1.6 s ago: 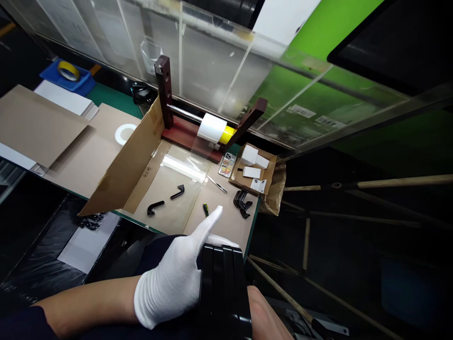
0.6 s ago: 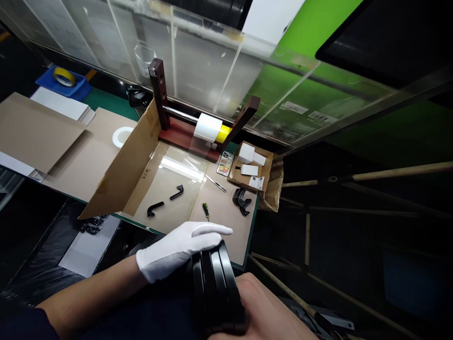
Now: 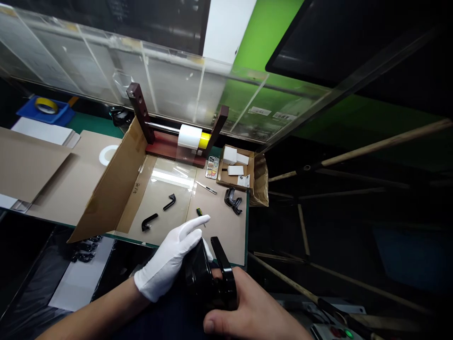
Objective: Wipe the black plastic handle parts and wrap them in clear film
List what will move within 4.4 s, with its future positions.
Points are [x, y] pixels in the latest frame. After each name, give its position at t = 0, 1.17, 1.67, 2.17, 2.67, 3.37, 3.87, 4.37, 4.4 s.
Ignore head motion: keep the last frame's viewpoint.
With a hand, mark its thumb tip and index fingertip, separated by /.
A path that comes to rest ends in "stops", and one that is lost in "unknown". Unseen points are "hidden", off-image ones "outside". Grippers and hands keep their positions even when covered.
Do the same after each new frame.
black plastic handle: [224, 269] [219, 267] [223, 256] [248, 210] [239, 210] stops
black plastic handle: [170, 202] [170, 202] [170, 202] [170, 202] [170, 202] [176, 203] [184, 223] [201, 237] [201, 237]
black plastic handle: [149, 221] [149, 221] [149, 221] [149, 221] [149, 221] [149, 221] [149, 221] [156, 216] [157, 216]
left hand: [203, 227]/[209, 215] [240, 277]/[235, 257] [236, 246]/[229, 249] unknown

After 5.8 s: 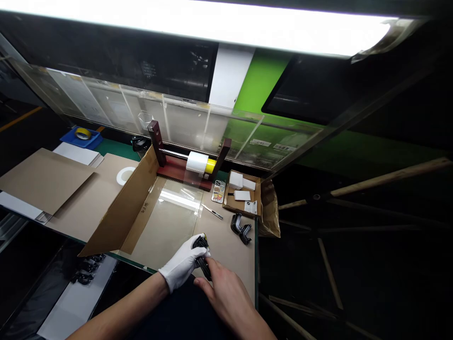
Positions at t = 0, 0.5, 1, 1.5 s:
black plastic handle: [204, 262] [223, 277] [227, 264] [221, 276]
black plastic handle: [199, 260] [220, 279] [223, 269] [220, 282]
left hand: [210, 248]/[209, 235] [235, 276]/[244, 256] [227, 282]/[242, 256] [220, 255]/[219, 266]
right hand: [201, 272]/[202, 264] [229, 302]/[215, 305] [222, 298]/[216, 298] [228, 285]/[219, 293]

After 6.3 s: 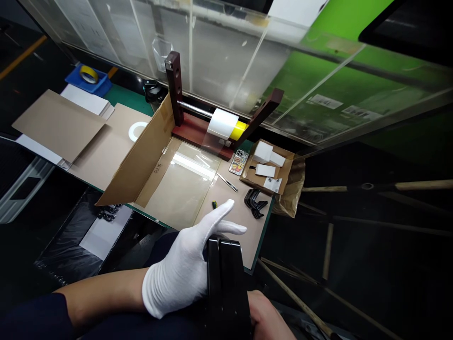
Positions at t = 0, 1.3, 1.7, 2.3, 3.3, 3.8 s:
black plastic handle: [226, 279] [228, 269] [227, 273] [227, 266] [227, 270] [233, 273]
black plastic handle: [214, 276] [216, 267] [215, 270] [216, 262] [215, 265] [221, 270]
black plastic handle: [238, 279] [240, 271] [238, 274] [238, 269] [237, 272] [244, 277]
left hand: [231, 262]/[230, 202] [230, 253]/[231, 214] [232, 258]/[236, 226] [225, 297]/[227, 215] [219, 303]/[222, 220] [211, 327]/[223, 221]

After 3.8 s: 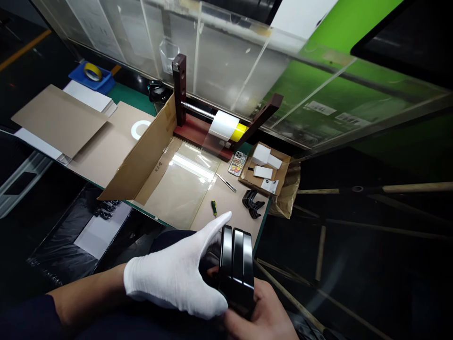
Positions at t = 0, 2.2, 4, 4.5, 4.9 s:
black plastic handle: [226, 257] [272, 262] hidden hidden hidden
left hand: [218, 306]/[227, 214] [271, 268]/[277, 265] unknown
right hand: [202, 317]/[203, 285] [253, 305]/[248, 307] unknown

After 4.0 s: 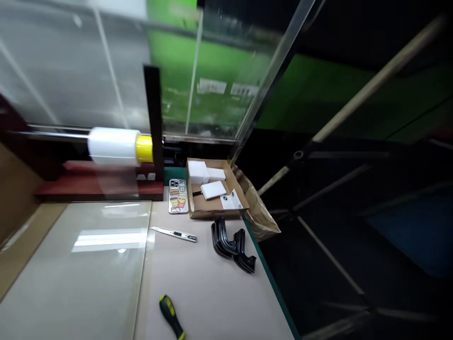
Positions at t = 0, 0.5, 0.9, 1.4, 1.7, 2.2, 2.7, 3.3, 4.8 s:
white sponge block: [213, 190] [213, 190] [211, 190] [243, 248] hidden hidden hidden outside hidden

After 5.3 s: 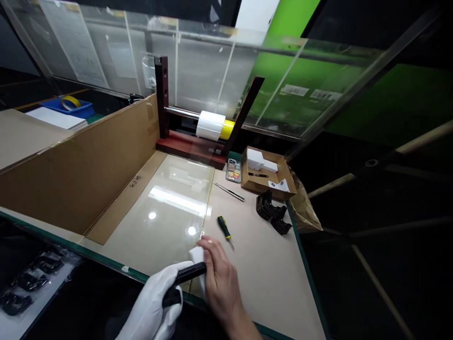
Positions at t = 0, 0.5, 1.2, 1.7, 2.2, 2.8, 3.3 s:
black plastic handle: [183, 290] [177, 290] [181, 291] [172, 285] [172, 285] [184, 272] [177, 268]
white sponge block: [199, 262] [196, 270] [199, 272] [192, 259] [188, 284] [202, 253] [186, 338]
right hand: [207, 258]/[195, 249] [201, 264]/[190, 250] [213, 270]/[199, 251] [201, 253]/[191, 240] [198, 270]/[187, 249] [196, 263]/[189, 244] [201, 311]/[187, 299]

